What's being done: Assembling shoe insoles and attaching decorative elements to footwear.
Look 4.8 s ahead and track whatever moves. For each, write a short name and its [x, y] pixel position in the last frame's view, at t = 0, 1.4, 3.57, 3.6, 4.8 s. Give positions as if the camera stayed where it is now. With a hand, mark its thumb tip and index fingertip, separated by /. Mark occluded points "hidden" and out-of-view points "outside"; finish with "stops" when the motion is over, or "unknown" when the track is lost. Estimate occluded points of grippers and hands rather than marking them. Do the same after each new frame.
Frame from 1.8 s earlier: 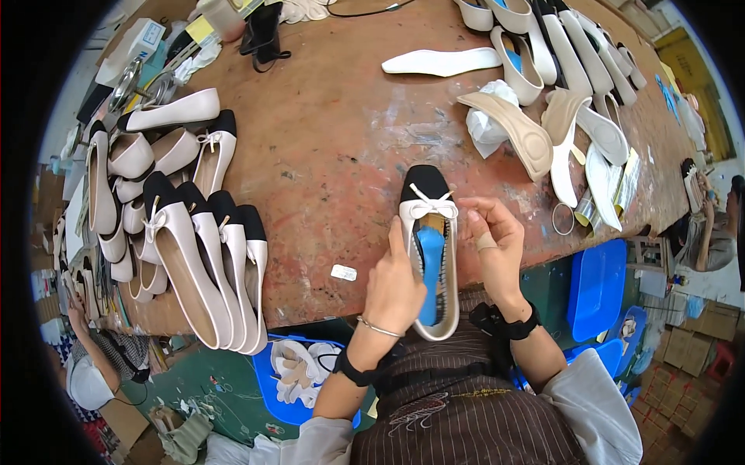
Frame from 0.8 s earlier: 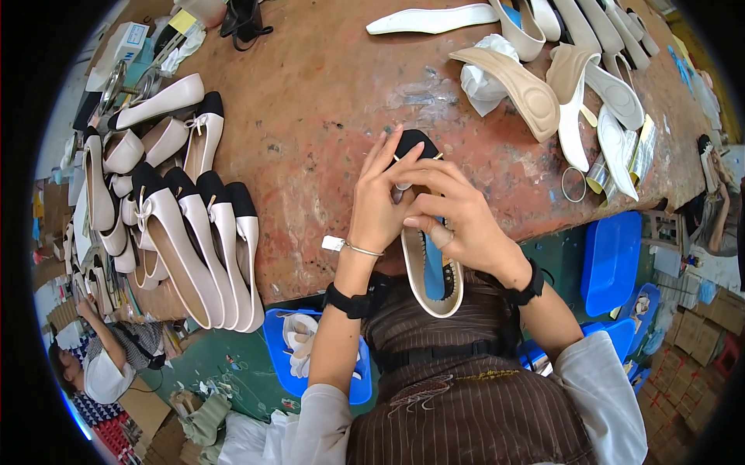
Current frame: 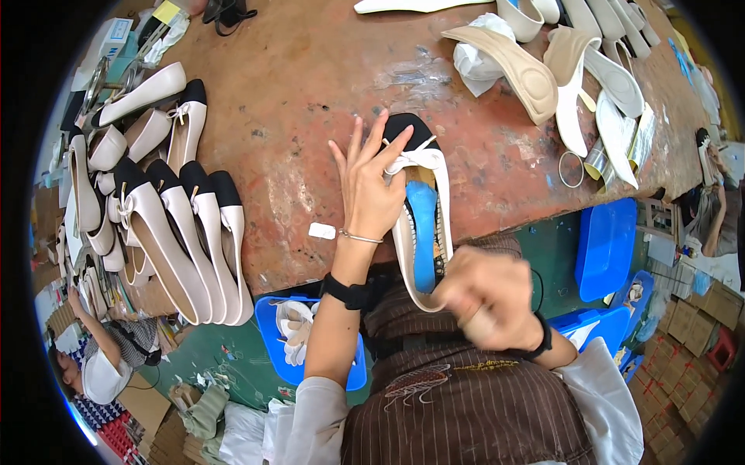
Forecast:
cream ballet flat with black toe and bow: [419, 212] [417, 213] [454, 222] [456, 221] [487, 222]
left hand: [396, 166]/[413, 131] [384, 180]/[378, 175] [424, 224]/[416, 216] [427, 228]/[418, 218] [502, 234]/[472, 159]
right hand: [442, 293]/[441, 295] [425, 174]/[413, 155] [443, 218]/[447, 212] [445, 219]/[451, 212] [490, 247]/[486, 241]

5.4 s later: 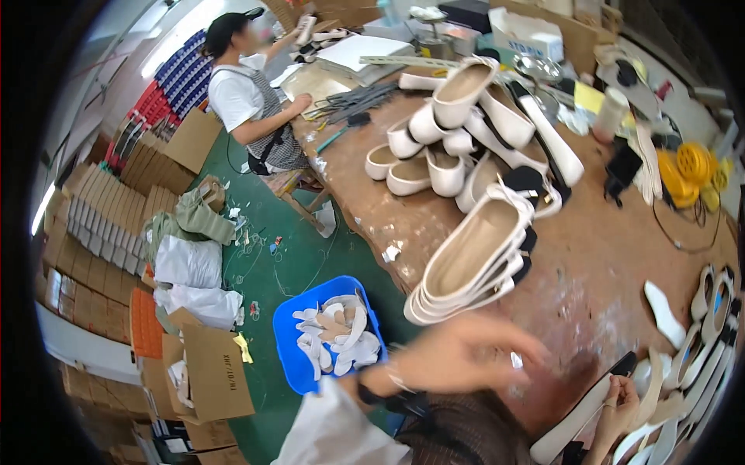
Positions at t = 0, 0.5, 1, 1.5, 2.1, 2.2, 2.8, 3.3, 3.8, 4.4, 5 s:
cream ballet flat with black toe and bow: [582, 413] [583, 382] [583, 382] [583, 382] [583, 382] [583, 382] [574, 391] [573, 391] [572, 391] [570, 390] [575, 385]
yellow and green thread snips: hidden [321, 126] [321, 131] [379, 189] [608, 455] [618, 460] [603, 409] [601, 398] [595, 396] [599, 397] [576, 424]
left hand: [508, 379]/[528, 352] [331, 145]/[326, 134] [324, 140]/[313, 139] [344, 135]/[340, 136] [547, 435]/[557, 428] [573, 384]/[584, 371] [573, 361]/[568, 359] [573, 362]/[574, 356] [577, 365]/[575, 363] [570, 359]/[568, 354] [564, 357]/[564, 349]
right hand: [615, 379]/[610, 383] [626, 372]/[628, 368] [634, 389]/[630, 391] [602, 419]/[603, 413] [589, 450]/[579, 439] [603, 453]/[603, 437] [586, 407]/[601, 393] [588, 393]/[590, 386] [580, 392]/[586, 384] [583, 394]/[593, 380] [547, 424]/[565, 409]

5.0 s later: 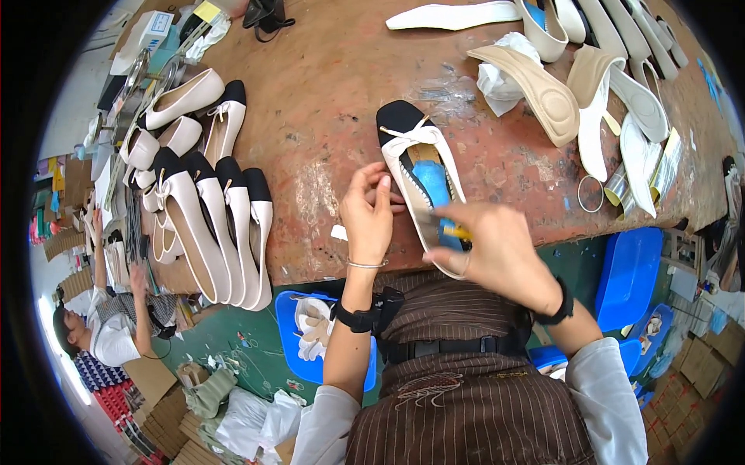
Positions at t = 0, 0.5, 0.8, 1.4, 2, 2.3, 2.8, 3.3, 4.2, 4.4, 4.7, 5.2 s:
cream ballet flat with black toe and bow: [423, 184] [442, 239] [453, 241] [462, 237] [461, 236] [462, 235] [449, 233] [440, 231] [447, 235] [447, 235] [431, 230] [411, 223]
yellow and green thread snips: [452, 229] [467, 313] [539, 221] [509, 197] [494, 191] [489, 192] [492, 195] [496, 177] [459, 198] [452, 194] [439, 168] [449, 217]
left hand: [385, 175]/[382, 167] [445, 229]/[425, 190] [456, 226]/[438, 195] [469, 211]/[451, 189] [467, 211]/[451, 188] [468, 212]/[452, 189] [450, 207]/[435, 187] [425, 193]/[425, 177] [434, 198]/[426, 197] [434, 196]/[425, 195] [393, 189]/[387, 188] [400, 237]/[399, 234]
right hand: [437, 251]/[440, 215] [448, 330]/[444, 314] [533, 237]/[522, 204] [510, 209]/[499, 179] [501, 200]/[486, 170] [505, 204]/[487, 172] [491, 205]/[484, 181] [487, 185]/[481, 156] [478, 206]/[465, 185] [481, 213]/[469, 193] [460, 193]/[451, 175] [450, 227]/[447, 202]

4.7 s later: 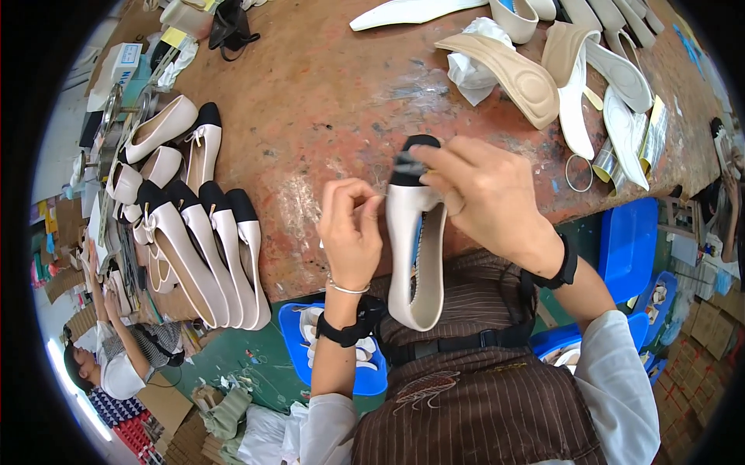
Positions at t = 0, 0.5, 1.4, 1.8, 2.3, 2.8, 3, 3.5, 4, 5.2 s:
cream ballet flat with black toe and bow: [416, 232] [396, 226] [392, 230] [391, 229] [392, 233] [391, 232] [393, 234] [392, 232] [394, 231] [389, 196]
yellow and green thread snips: [417, 167] [436, 217] [406, 203] [413, 196] [402, 192] [415, 195] [399, 189] [392, 187] [449, 126] [253, 51]
beige padded insole: [508, 72] [508, 72] [508, 72] [508, 72] [508, 72] [508, 72] [508, 72] [508, 72] hidden [596, 100]
left hand: [373, 194]/[368, 194] [387, 241]/[386, 238] [389, 235]/[388, 227] [389, 234]/[390, 225] [389, 231]/[385, 223] [378, 226]/[376, 224] [378, 226]/[376, 224] [387, 227]/[384, 223] [325, 322]/[313, 312] [351, 266]/[350, 252]
right hand: [442, 190]/[430, 173] [437, 226]/[430, 200] [391, 207]/[407, 191] [394, 198]/[407, 189] [389, 194]/[404, 190] [402, 207]/[421, 196] [386, 197]/[405, 188] [394, 195]/[404, 183] [434, 145]/[443, 120] [595, 44]/[544, 47]

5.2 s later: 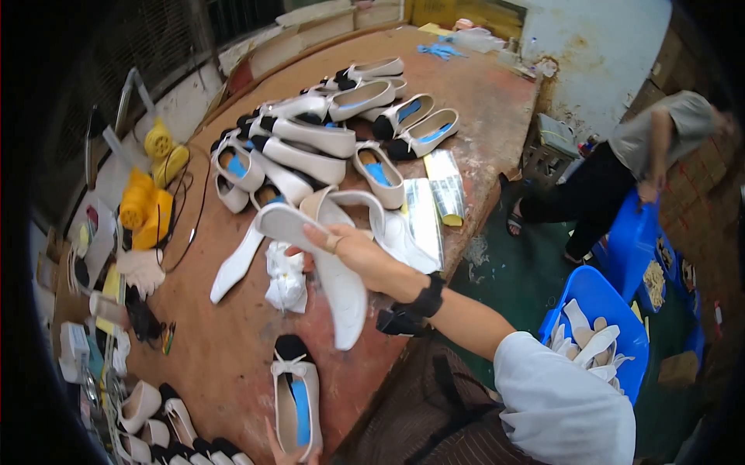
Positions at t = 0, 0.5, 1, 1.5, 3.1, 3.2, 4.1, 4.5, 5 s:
cream ballet flat with black toe and bow: [296, 399] [291, 403] [282, 408] [283, 410] [306, 388] [309, 386] [283, 366] [281, 354] [301, 379]
beige padded insole: [326, 267] [307, 350] [298, 389] [302, 396] [301, 384] [305, 381] hidden hidden [304, 381]
left hand: [314, 450]/[308, 442] [303, 444]/[293, 444] [317, 443]/[253, 446] [320, 446]/[256, 448] [329, 416]/[299, 410] [324, 402]/[287, 389] [358, 418]/[335, 410] [359, 414]/[343, 418] [367, 422]/[359, 414]
right hand: [305, 229]/[293, 254] [330, 349]/[310, 333] [306, 421]/[291, 426] [308, 425]/[290, 427] [337, 394]/[319, 351] [335, 403]/[318, 356] [287, 401]/[271, 381] [292, 395]/[295, 387] [328, 406]/[307, 380]

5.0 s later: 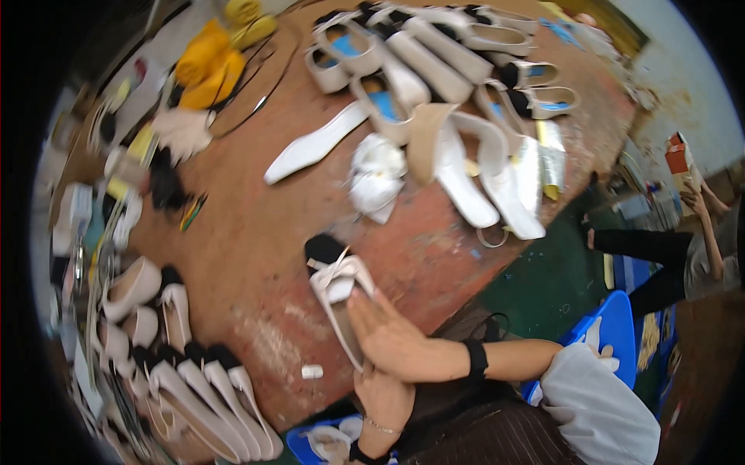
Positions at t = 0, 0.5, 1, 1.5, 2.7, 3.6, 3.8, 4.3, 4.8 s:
cream ballet flat with black toe and bow: [345, 296] [351, 292] [283, 308] [201, 301] stops
beige padded insole: [346, 300] [353, 301] [279, 313] [203, 304] stops
cream ballet flat with black toe and bow: [382, 107] [382, 107] [382, 107] [383, 101] [330, 335] [334, 338] [344, 312] [354, 303] [354, 297]
beige padded insole: [426, 139] [426, 139] [426, 139] [540, 82] [355, 320] [348, 321] [347, 299] [359, 305] [361, 303]
left hand: [403, 365]/[398, 353] [407, 363]/[397, 347] [329, 368]/[310, 353] [413, 143]/[403, 126] [353, 378]/[271, 369] [314, 368]/[299, 362] [381, 364]/[343, 351] [411, 360]/[392, 345] [409, 364]/[395, 347]
right hand: [367, 336]/[352, 300] [347, 298]/[341, 279] [411, 228]/[383, 210] [566, 78]/[555, 69] [343, 364]/[326, 363] [362, 354]/[339, 356] [354, 273]/[341, 255] [363, 305]/[344, 287] [372, 313]/[349, 277]

